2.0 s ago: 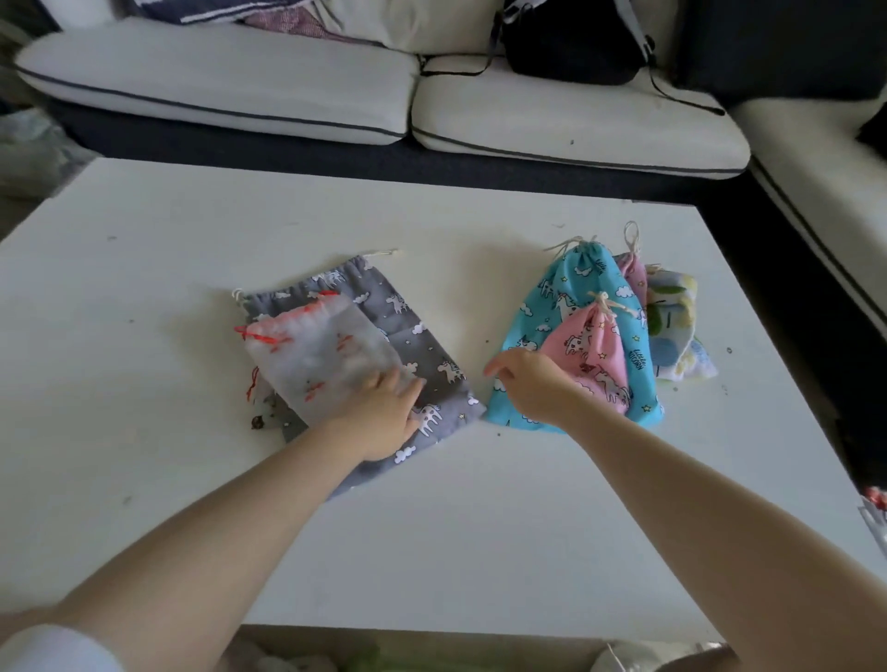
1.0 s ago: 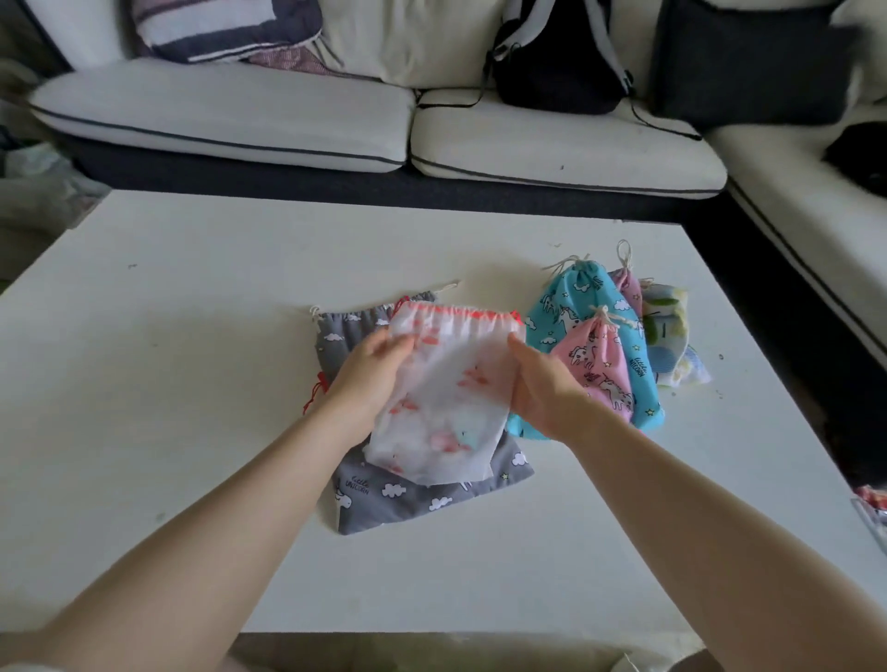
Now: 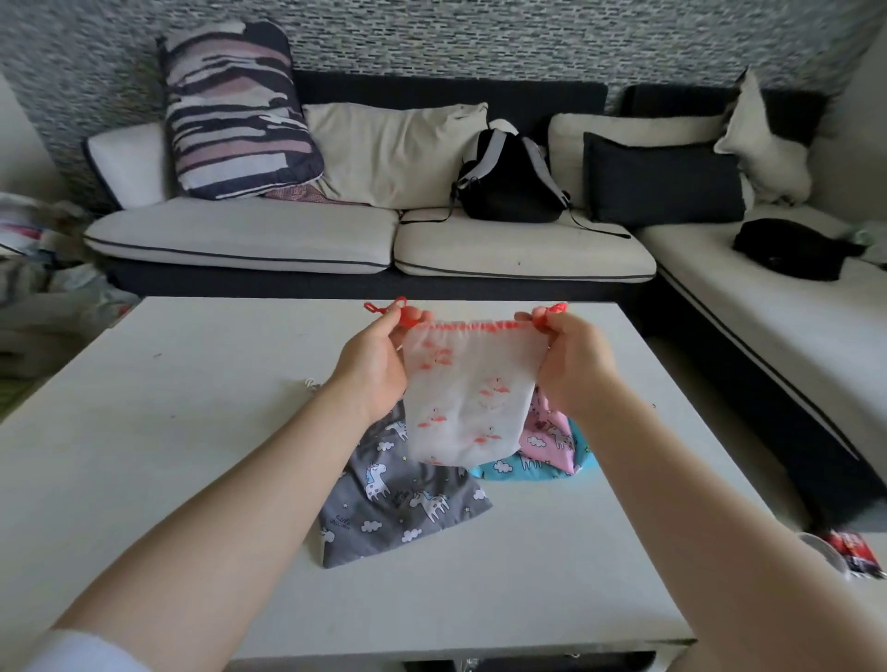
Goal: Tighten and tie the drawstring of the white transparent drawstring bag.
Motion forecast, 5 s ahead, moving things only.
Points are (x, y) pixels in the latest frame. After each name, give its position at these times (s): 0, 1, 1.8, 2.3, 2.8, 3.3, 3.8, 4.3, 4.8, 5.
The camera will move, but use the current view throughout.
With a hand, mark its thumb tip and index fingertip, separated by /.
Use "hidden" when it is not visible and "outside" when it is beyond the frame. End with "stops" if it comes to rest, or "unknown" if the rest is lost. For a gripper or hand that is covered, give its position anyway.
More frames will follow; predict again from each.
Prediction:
white translucent drawstring bag: (468, 391) (449, 428) (456, 432) (449, 429) (452, 456) (464, 462) (462, 450) (465, 456) (448, 476) (445, 477)
left hand: (406, 305)/(417, 316) (384, 349)/(414, 353) (359, 310)/(370, 331) (458, 255)/(481, 259) (429, 346)/(439, 366) (470, 368)/(469, 403) (452, 372)/(463, 370) (443, 363)/(456, 354) (454, 361)/(465, 348) (452, 367)/(467, 351)
right hand: (533, 320)/(531, 316) (543, 354)/(529, 352) (562, 330)/(548, 351) (462, 261)/(455, 283) (494, 243)/(465, 251) (442, 280)/(421, 291) (453, 378)/(447, 379) (459, 370)/(451, 394) (456, 394)/(435, 385) (468, 365)/(456, 373)

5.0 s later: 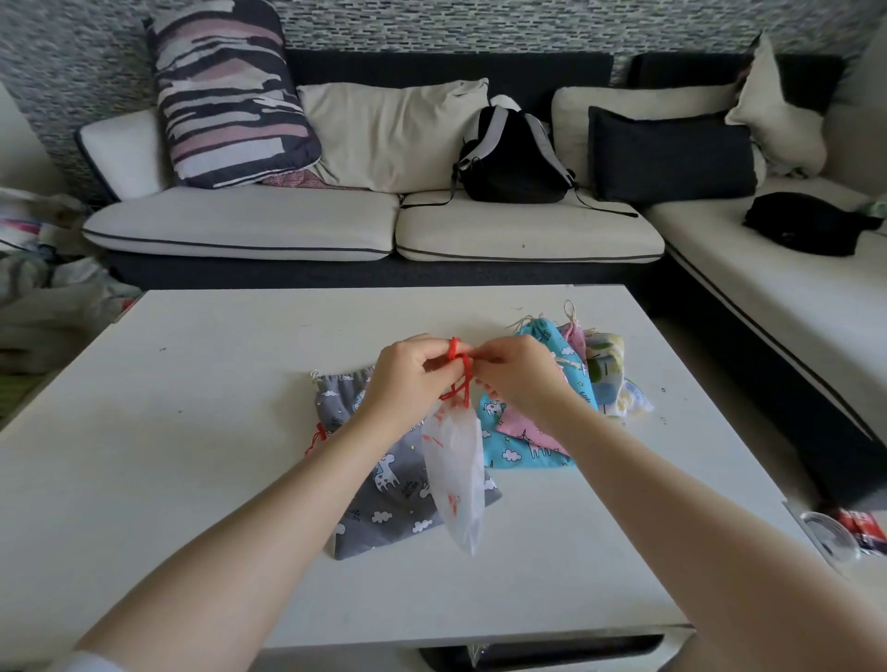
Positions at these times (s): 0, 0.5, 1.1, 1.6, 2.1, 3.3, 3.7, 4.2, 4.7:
white translucent drawstring bag: (455, 471) (462, 454) (457, 445) (466, 453) (460, 452) (481, 481) (472, 480) (476, 471) (481, 466)
left hand: (459, 360)/(474, 343) (427, 332)/(442, 343) (404, 363)/(405, 364) (431, 380)/(401, 407) (466, 372)/(473, 386) (445, 403)/(453, 415) (464, 381)/(467, 421) (468, 385)/(468, 412) (461, 404)/(469, 415)
right hand: (476, 357)/(463, 365) (510, 342)/(508, 357) (520, 342)/(507, 352) (457, 402)/(478, 391) (472, 356)/(504, 401) (458, 334)/(423, 323) (468, 387)/(455, 377) (463, 399)/(452, 383) (464, 389)/(464, 384)

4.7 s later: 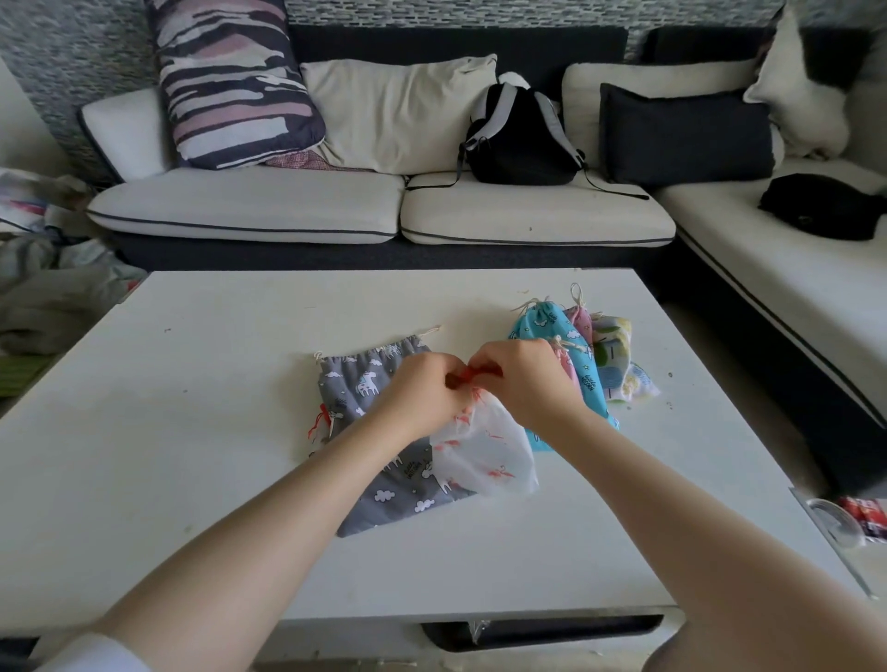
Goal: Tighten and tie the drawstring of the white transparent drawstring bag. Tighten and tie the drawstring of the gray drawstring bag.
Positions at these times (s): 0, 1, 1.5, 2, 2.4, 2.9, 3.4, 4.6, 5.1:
white translucent drawstring bag: (484, 448) (462, 451) (471, 448) (469, 445) (473, 434) (595, 425) (578, 428) stops
gray unicorn drawstring bag: (396, 457) (396, 457) (396, 457) (396, 457) (396, 457) (396, 457) (417, 412) (411, 371) (454, 352)
left hand: (463, 385)/(471, 396) (452, 353)/(447, 331) (468, 376)/(452, 377) (419, 373)/(423, 368) (459, 360)/(472, 384) (491, 358)/(488, 356) (421, 413)/(421, 396) (409, 335)/(432, 379) (417, 271)/(435, 280)
right hand: (467, 370)/(467, 365) (476, 371)/(470, 379) (476, 367)/(471, 376) (497, 376)/(483, 363) (492, 392)/(486, 350) (554, 358)/(576, 312) (521, 432)/(514, 397) (451, 363)/(436, 354) (530, 276)/(514, 282)

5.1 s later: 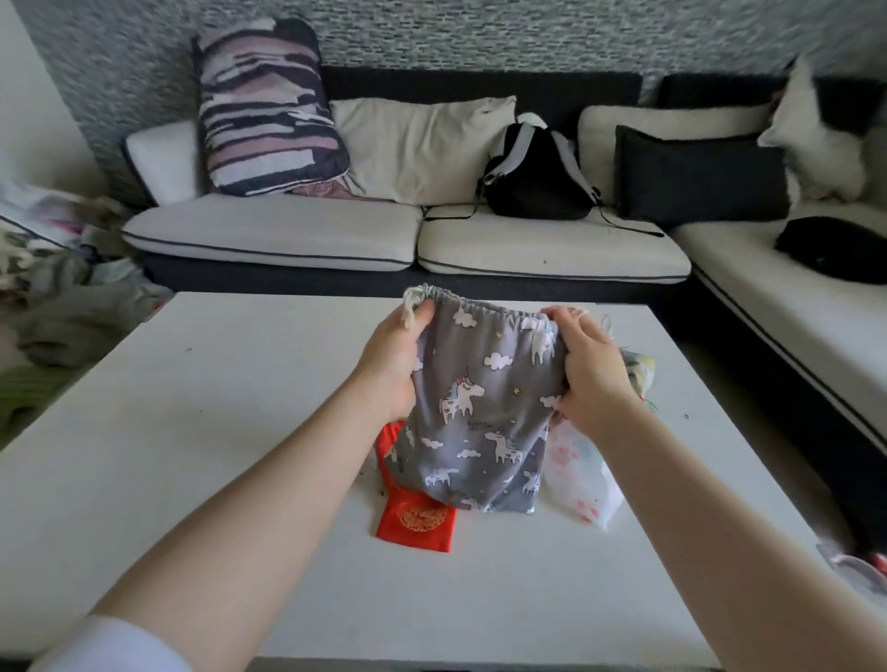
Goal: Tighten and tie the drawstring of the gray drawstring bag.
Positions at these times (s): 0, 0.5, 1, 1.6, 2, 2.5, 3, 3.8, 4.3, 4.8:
gray unicorn drawstring bag: (481, 402) (519, 402) (551, 441) (492, 482) (472, 516) (459, 491) (462, 500) (464, 481) (468, 475) (472, 481)
left hand: (436, 303)/(453, 312) (405, 244)/(455, 265) (406, 247)/(407, 290) (436, 260)/(458, 277) (510, 223)/(531, 234) (458, 361)/(479, 384) (505, 392)/(516, 426) (467, 338)/(482, 372) (474, 368)/(487, 356) (476, 379)/(475, 365)
right hand: (547, 312)/(531, 318) (615, 282)/(584, 293) (675, 276)/(650, 275) (558, 272)/(535, 293) (469, 294)/(486, 316) (524, 321)/(513, 321) (478, 270)/(509, 265) (474, 352)/(479, 365) (468, 392)/(466, 389) (477, 386)/(475, 392)

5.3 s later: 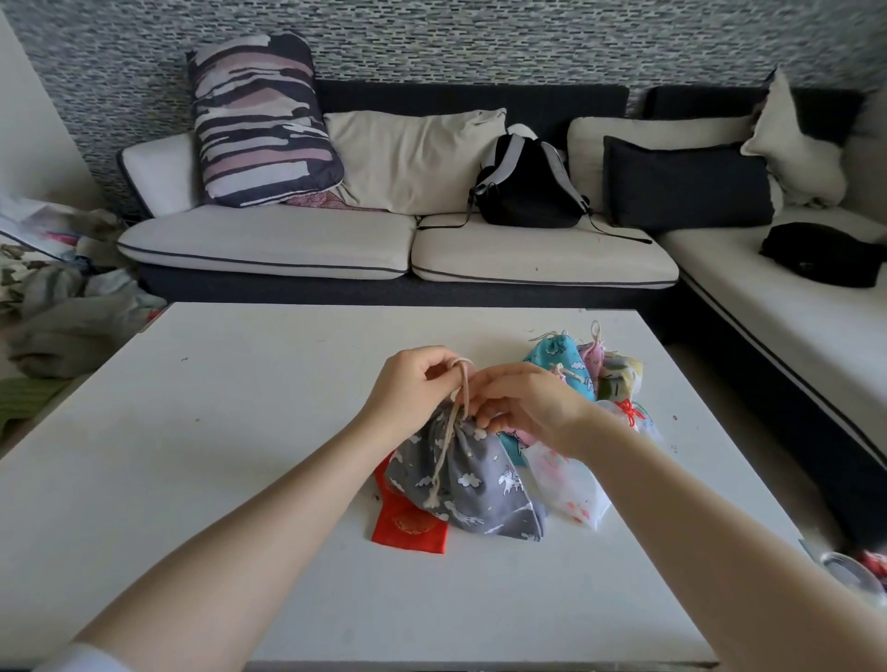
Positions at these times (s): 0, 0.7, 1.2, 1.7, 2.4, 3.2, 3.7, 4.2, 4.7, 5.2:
gray unicorn drawstring bag: (464, 475) (464, 473) (466, 477) (474, 490) (473, 499) (481, 484) (483, 511) (466, 491) (466, 488) (474, 461)
left hand: (466, 365)/(473, 378) (448, 365)/(471, 364) (405, 374)/(413, 398) (445, 401)/(432, 406) (494, 395)/(504, 404) (482, 392)/(484, 412) (503, 418)/(477, 444) (474, 389)/(476, 416) (467, 401)/(461, 415) (469, 369)/(469, 360)
right hand: (480, 400)/(459, 404) (513, 359)/(498, 376) (550, 352)/(557, 372) (504, 364)/(516, 410) (497, 366)/(487, 427) (535, 366)/(528, 363) (493, 313)/(475, 326) (461, 414)/(454, 391) (477, 397)/(466, 388) (484, 384)/(482, 392)

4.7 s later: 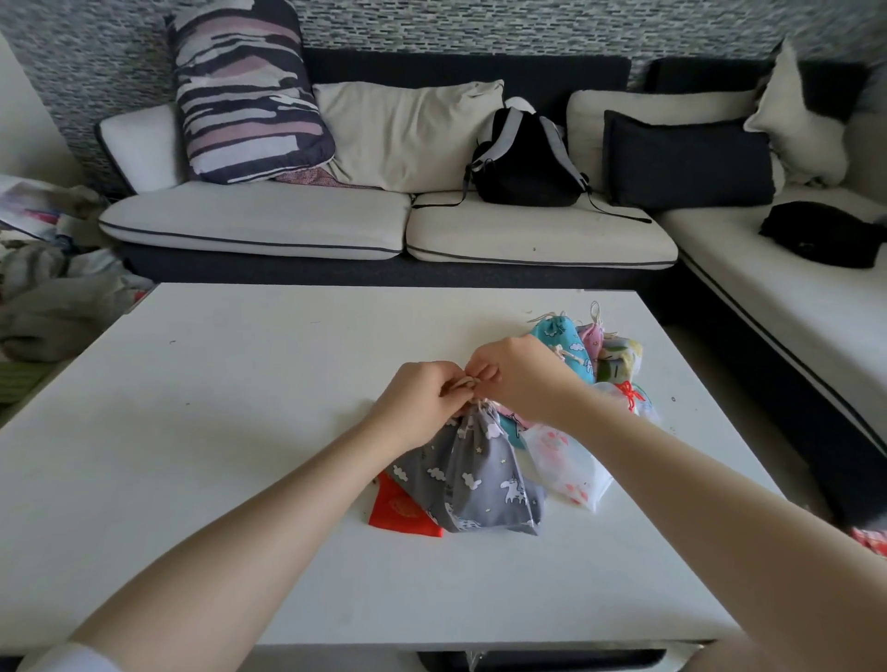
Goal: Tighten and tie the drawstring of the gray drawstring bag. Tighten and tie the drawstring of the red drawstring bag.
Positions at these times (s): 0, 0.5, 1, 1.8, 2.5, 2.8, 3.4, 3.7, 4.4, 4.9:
gray unicorn drawstring bag: (464, 471) (473, 445) (484, 446) (461, 443) (491, 425) (542, 361) (582, 401) (566, 382) stops
red drawstring bag with gold emblem: (405, 509) (405, 509) (405, 509) (405, 509) (405, 509) (405, 509) (405, 509) (422, 482) (382, 484) (429, 442)
left hand: (466, 383)/(460, 398) (469, 350)/(468, 341) (492, 351)/(481, 344) (407, 348)/(422, 323) (478, 316)/(504, 320) (545, 313)/(540, 261) (456, 467)/(467, 449) (440, 455)/(445, 429) (395, 464)/(389, 436) (407, 427)/(418, 413)
right hand: (476, 379)/(465, 370) (484, 366)/(483, 374) (493, 353)/(498, 363) (482, 374)/(477, 365) (471, 420)/(471, 394) (573, 304)/(565, 302) (520, 475)/(522, 423) (507, 452)/(507, 400) (415, 456)/(415, 455) (452, 421)/(434, 410)

